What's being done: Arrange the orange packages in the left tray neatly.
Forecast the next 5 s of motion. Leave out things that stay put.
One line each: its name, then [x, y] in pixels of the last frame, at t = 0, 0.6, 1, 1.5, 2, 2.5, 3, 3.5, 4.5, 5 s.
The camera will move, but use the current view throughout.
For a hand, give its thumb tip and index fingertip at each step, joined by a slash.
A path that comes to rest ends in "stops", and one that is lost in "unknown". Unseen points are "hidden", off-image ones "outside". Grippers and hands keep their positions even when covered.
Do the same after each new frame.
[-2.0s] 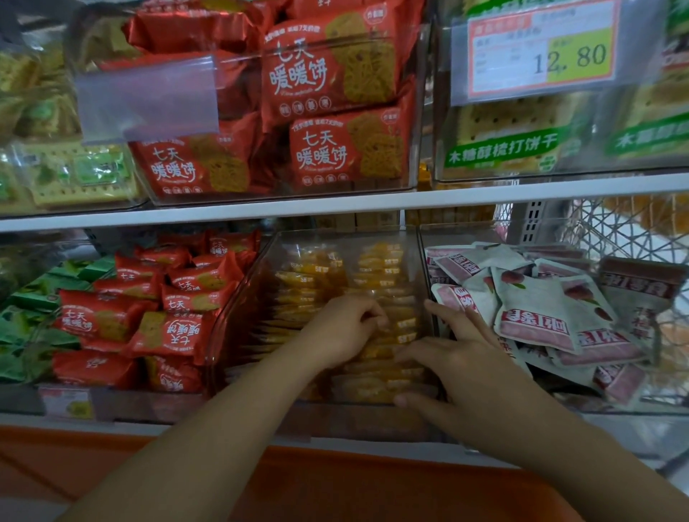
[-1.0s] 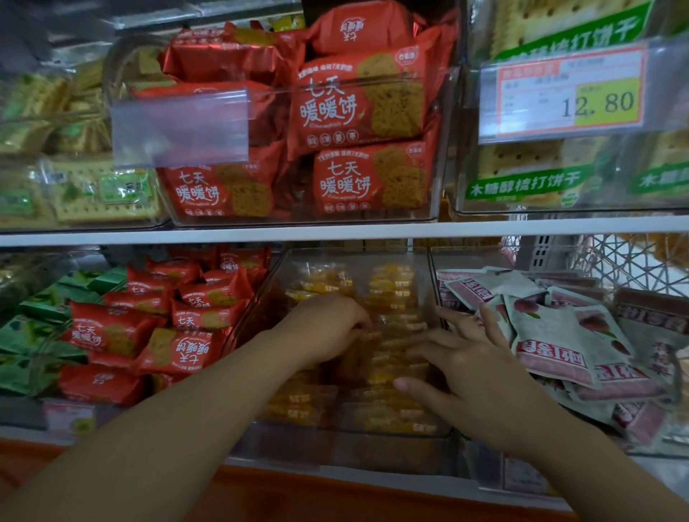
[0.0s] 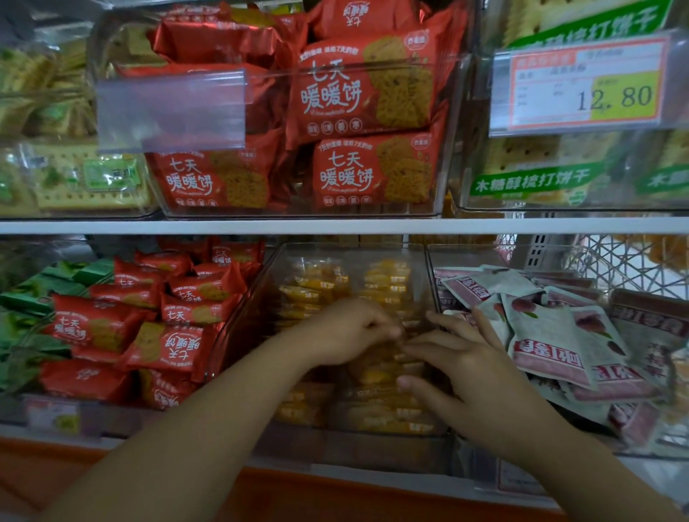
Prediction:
row of orange snack packets: [382, 375] [382, 375] [382, 375] [382, 375] [403, 369] [407, 362] [384, 370] stops
left hand: [399, 330]/[406, 330] [356, 325]/[359, 322] [399, 304]/[399, 310] [400, 322]/[411, 305] [424, 379]/[401, 320] [433, 368]/[411, 321] [355, 313]/[363, 295] [363, 288]/[369, 275] [387, 275]/[374, 279] [375, 289]/[375, 292]
right hand: [397, 373]/[393, 349] [393, 358]/[385, 350] [394, 359]/[385, 354] [418, 353]/[404, 331] [437, 340]/[419, 328] [443, 332]/[424, 322] [434, 323]/[421, 311] [432, 322]/[417, 316] [432, 311]/[413, 304] [390, 411]/[379, 375]

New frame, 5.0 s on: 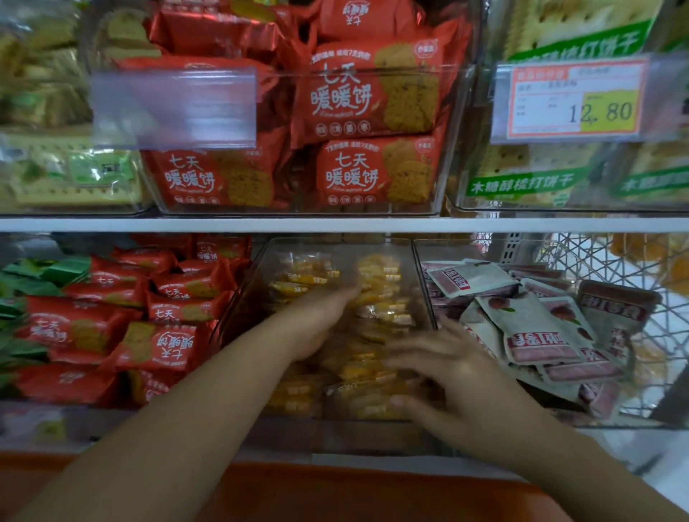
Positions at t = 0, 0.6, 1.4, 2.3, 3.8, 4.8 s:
row of orange snack packets: [368, 361] [373, 354] [378, 357] [373, 356] [382, 369] [382, 365]
left hand: [367, 283]/[365, 286] [366, 335]/[364, 287] [363, 357]/[359, 358] [341, 341]/[343, 322] [385, 354]/[397, 328] [369, 354]/[377, 336]
right hand: [390, 398]/[376, 365] [378, 364]/[368, 334] [405, 405]/[406, 375] [389, 403]/[390, 369] [401, 409]/[399, 367] [400, 405]/[397, 367]

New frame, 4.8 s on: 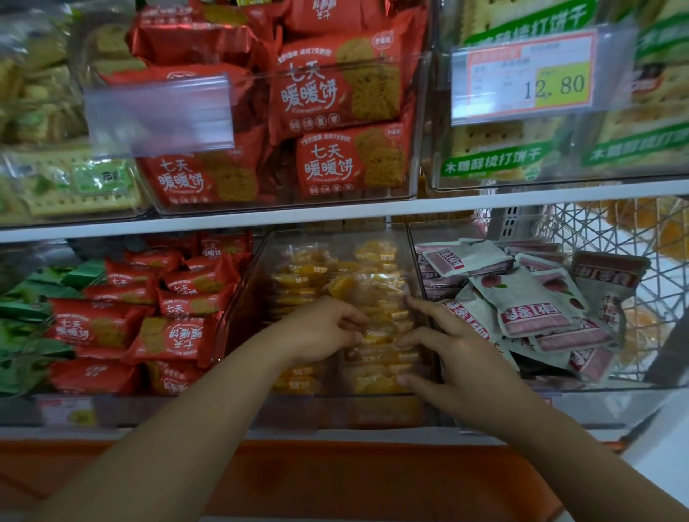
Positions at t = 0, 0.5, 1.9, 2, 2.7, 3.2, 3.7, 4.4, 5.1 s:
left hand: [366, 335]/[374, 318] [339, 304]/[344, 294] [380, 305]/[356, 279] [378, 306]/[358, 280] [390, 308]/[340, 267] [389, 284]/[334, 251] [395, 282]/[342, 242] [399, 282]/[369, 261] [399, 256]/[373, 258]
right hand: [396, 379]/[393, 346] [409, 305]/[407, 271] [408, 297]/[404, 272] stops

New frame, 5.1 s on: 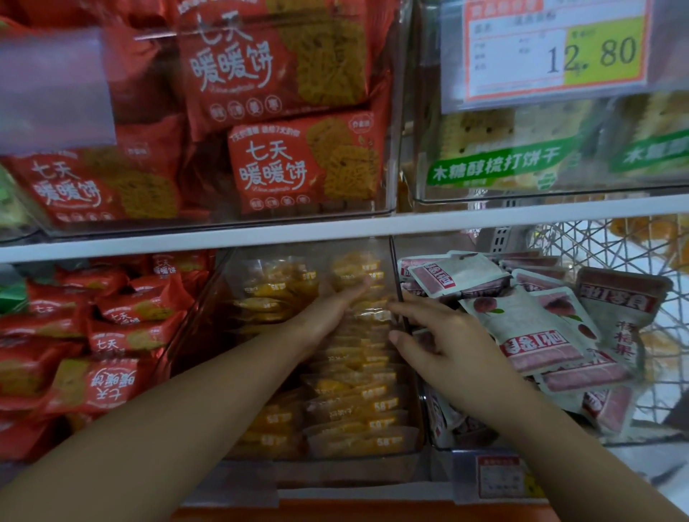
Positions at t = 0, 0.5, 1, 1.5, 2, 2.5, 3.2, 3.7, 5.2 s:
clear-wrapped orange snack packet: hidden hidden hidden hidden hidden hidden hidden [260, 335] [245, 344]
left hand: [380, 276]/[352, 273] [288, 308]/[300, 272] [188, 392]/[202, 362] [186, 365]/[198, 329] [187, 362]/[199, 326] [184, 366]/[197, 332] [181, 367]/[194, 332] [182, 363]/[195, 329] [201, 404]/[217, 353]
right hand: [388, 329]/[379, 297] [355, 363]/[342, 337] [271, 331]/[261, 308] [292, 268]/[289, 278] [274, 274]/[269, 285] [286, 371]/[281, 345] [284, 379]/[293, 344] [260, 313]/[277, 305] [241, 337]/[248, 329]

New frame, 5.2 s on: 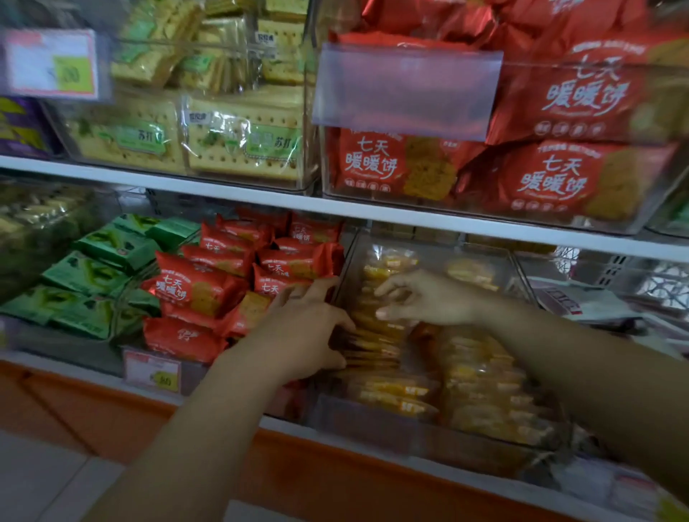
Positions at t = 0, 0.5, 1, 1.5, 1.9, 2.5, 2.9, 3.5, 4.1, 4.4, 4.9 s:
row of orange snack packets: [379, 344] [386, 343] [386, 335] [384, 324] [379, 329] [383, 338] stops
left hand: [352, 358]/[362, 319] [357, 349]/[373, 318] [367, 327]/[375, 299] [368, 328]/[377, 302] [370, 351]/[372, 318] [365, 363]/[370, 333] [365, 362]/[369, 332] [361, 378]/[366, 349] [359, 365]/[366, 337] [362, 367]/[366, 338] [364, 368]/[369, 340]
right hand: [376, 310]/[376, 305] [404, 322]/[405, 304] [392, 372]/[395, 349] [369, 392]/[374, 345] [366, 385]/[368, 343] [416, 273]/[407, 268] [403, 253]/[401, 249] [379, 274]/[383, 275] [397, 275]/[390, 264] [387, 257]/[395, 264] [401, 258]/[398, 251]

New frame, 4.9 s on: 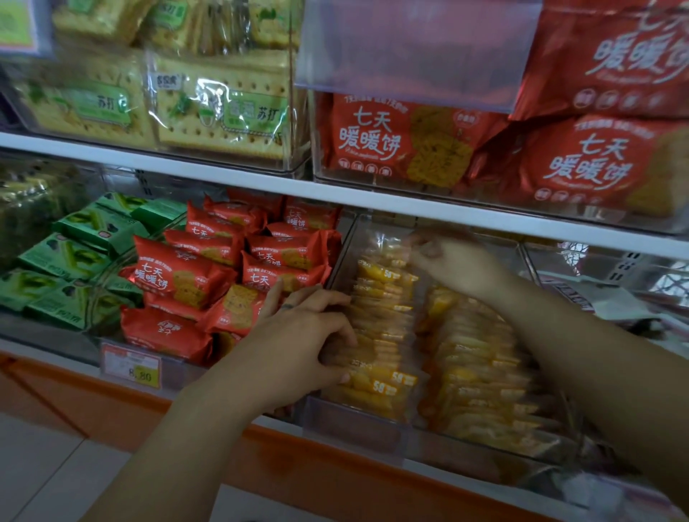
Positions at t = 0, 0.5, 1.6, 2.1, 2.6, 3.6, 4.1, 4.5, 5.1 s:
clear-wrapped orange snack packet: [437, 306] [437, 306] [468, 369] [362, 386] [386, 396] stops
clear-wrapped orange snack packet: hidden hidden hidden hidden hidden hidden [459, 288] [469, 287] [484, 298]
left hand: [358, 370]/[364, 339] [357, 369]/[362, 340] [336, 350]/[367, 366] [320, 339]/[357, 366] [378, 382]/[385, 358] [451, 297]/[453, 279] [443, 292]/[454, 287] [455, 283]/[465, 270] [480, 299]/[482, 281]
right hand: [401, 249]/[400, 241] [399, 261]/[395, 251] [540, 372]/[560, 385] [375, 386]/[360, 377] [525, 401]/[507, 382] [551, 342]/[546, 325] [540, 326]/[529, 311] [537, 325]/[528, 309] [536, 323]/[528, 305]

